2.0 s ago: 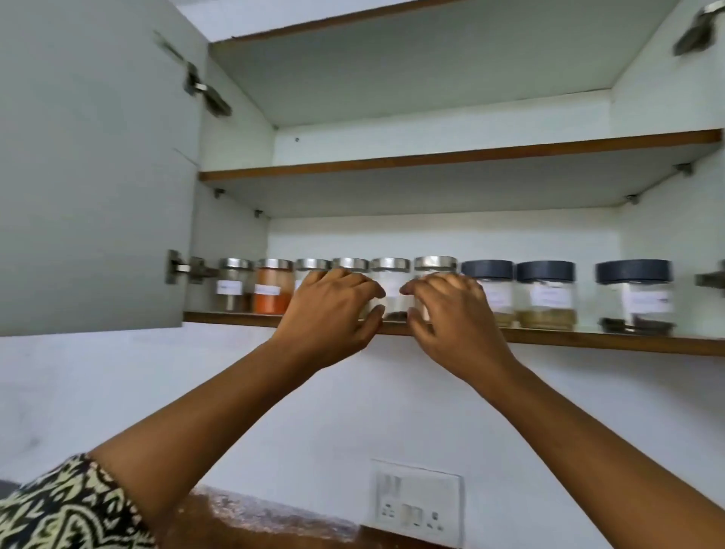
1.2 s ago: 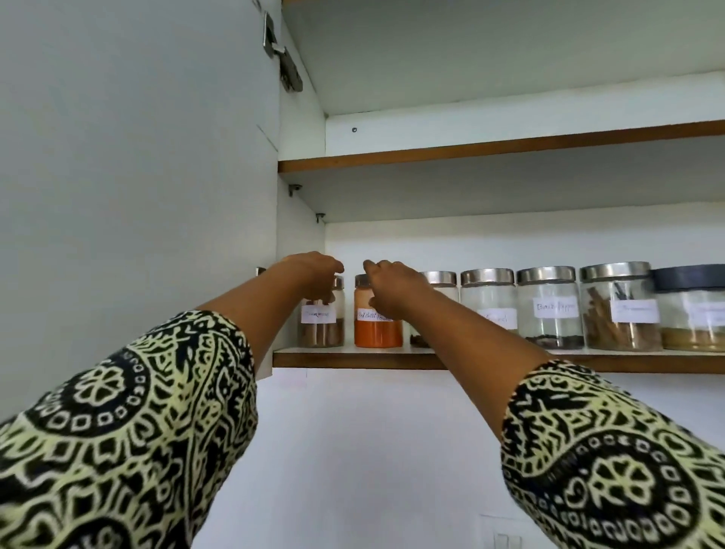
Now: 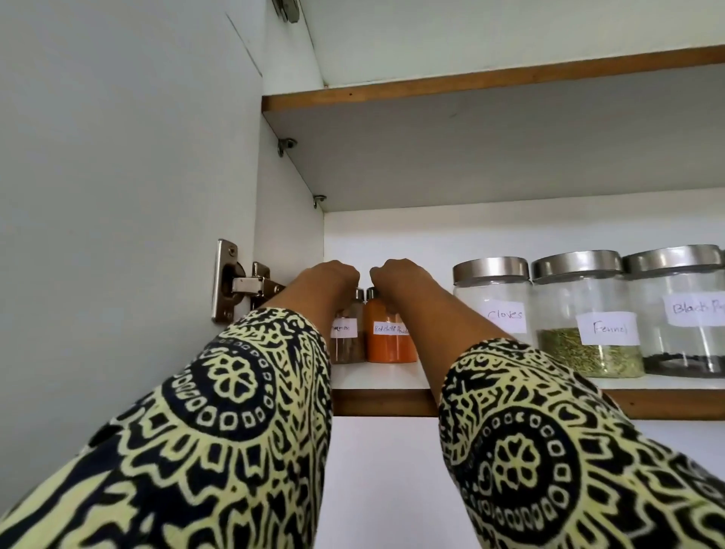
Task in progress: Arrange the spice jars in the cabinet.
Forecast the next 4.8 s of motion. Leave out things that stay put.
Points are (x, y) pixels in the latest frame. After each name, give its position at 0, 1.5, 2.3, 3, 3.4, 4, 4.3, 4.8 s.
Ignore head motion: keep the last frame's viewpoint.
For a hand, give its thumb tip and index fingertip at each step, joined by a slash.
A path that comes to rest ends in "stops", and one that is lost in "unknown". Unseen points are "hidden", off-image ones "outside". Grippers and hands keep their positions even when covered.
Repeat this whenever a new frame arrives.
steel-lidded jar of orange chilli powder: (390, 328) (410, 324) stops
steel-lidded jar of cloves: (496, 306) (493, 320) (449, 324) (455, 315) stops
steel-lidded jar of green fennel: (586, 316) (571, 320) (503, 323) (503, 322) (522, 322) stops
steel-lidded jar of black pepper: (683, 311) (683, 311) (683, 311) (683, 311) (683, 311) (682, 313) (639, 317) (567, 321)
steel-lidded jar of cinnamon sticks: outside outside outside outside outside outside outside (639, 319)
left hand: (337, 305)/(344, 290) (505, 292)/(509, 255) (449, 306)/(455, 284) (474, 298)/(472, 246) (634, 251)/(619, 216) (699, 274)/(678, 244) (647, 283)/(638, 261) (573, 295)/(571, 277)
right hand: (392, 304)/(385, 286) (572, 290)/(543, 250) (494, 309)/(489, 279) (507, 306)/(498, 277) (685, 228)/(637, 201) outside outside/(720, 259) (640, 300)/(626, 277)

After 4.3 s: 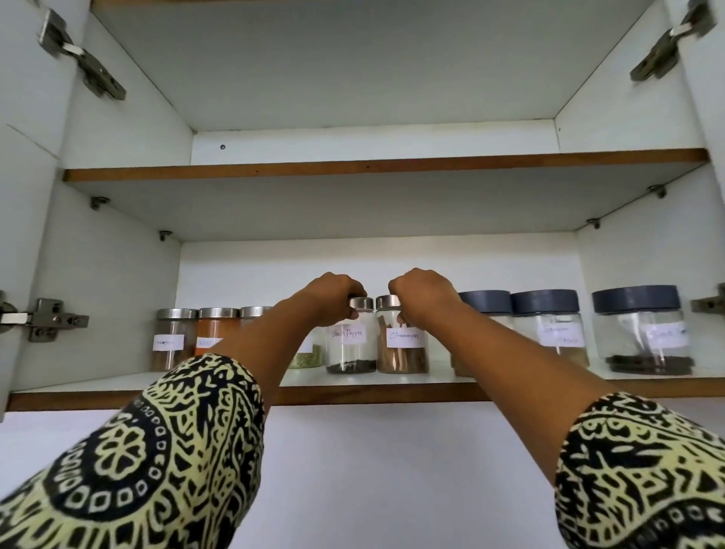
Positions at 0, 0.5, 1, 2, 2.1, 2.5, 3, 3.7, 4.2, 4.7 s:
steel-lidded jar of cinnamon sticks: (401, 335) (381, 336) (379, 336) (401, 339) stops
blue-lidded jar of coriander powder: (483, 323) (483, 323) (483, 323) (483, 323) (482, 335) (463, 335) (435, 335) stops
blue-lidded jar of garam masala: (551, 327) (551, 327) (551, 327) (551, 327) (597, 330) (570, 332) (493, 336) (476, 335) stops
left hand: (355, 313)/(363, 295) (344, 317)/(351, 303) (343, 316)/(350, 304) (498, 290)/(494, 264) (502, 300)/(494, 277) (475, 311)/(468, 299) (439, 316)/(438, 307) (432, 319)/(432, 309) (571, 392)/(550, 373) (615, 409)/(573, 369)
right hand: (408, 311)/(403, 296) (383, 322)/(383, 304) (381, 321)/(381, 306) (537, 288)/(524, 266) (550, 296)/(536, 273) (536, 312)/(525, 299) (484, 318)/(481, 309) (476, 320)/(472, 311) (578, 366)/(567, 362) (651, 419)/(606, 364)

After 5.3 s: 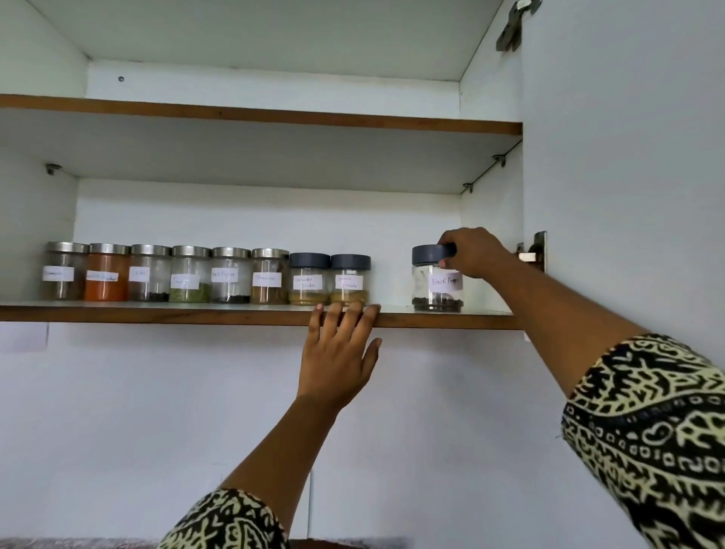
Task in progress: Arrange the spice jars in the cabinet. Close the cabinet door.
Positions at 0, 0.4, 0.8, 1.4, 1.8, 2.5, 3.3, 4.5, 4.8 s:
blue-lidded jar of black pepper: (436, 278) (403, 282) (392, 283) (391, 283) (395, 270) (395, 270) (395, 270) hidden hidden
left hand: (374, 340)/(368, 308) (369, 335)/(370, 297) (368, 332)/(369, 295) (377, 346)/(369, 299) (388, 359)/(378, 295) unknown
right hand: (442, 263)/(442, 248) (410, 263)/(403, 256) (397, 267)/(392, 260) (396, 262)/(393, 250) (445, 297)/(437, 265) unknown

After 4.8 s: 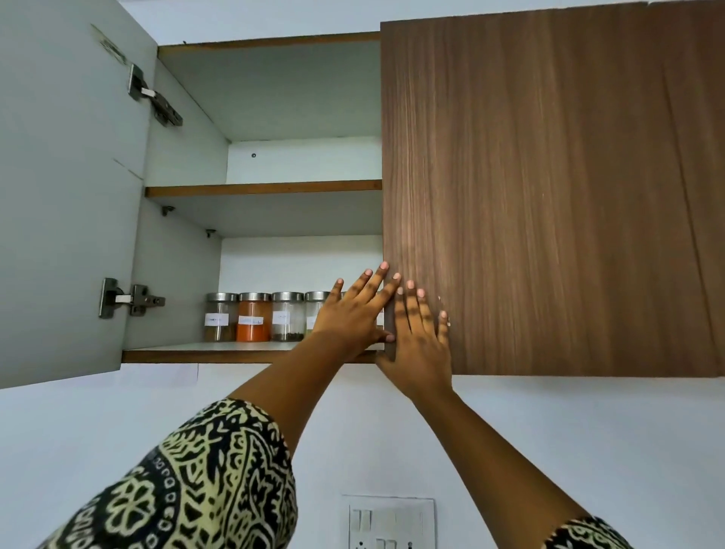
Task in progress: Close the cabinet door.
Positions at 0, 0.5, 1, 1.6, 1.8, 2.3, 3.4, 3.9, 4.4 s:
wooden cabinet door with pale inner face: (68, 192) (68, 192) (68, 192) outside outside (154, 143) (242, 208) stops
left hand: (397, 332)/(395, 271) (381, 336)/(387, 283) outside unknown
right hand: (372, 352)/(402, 297) (391, 362)/(407, 286) outside unknown

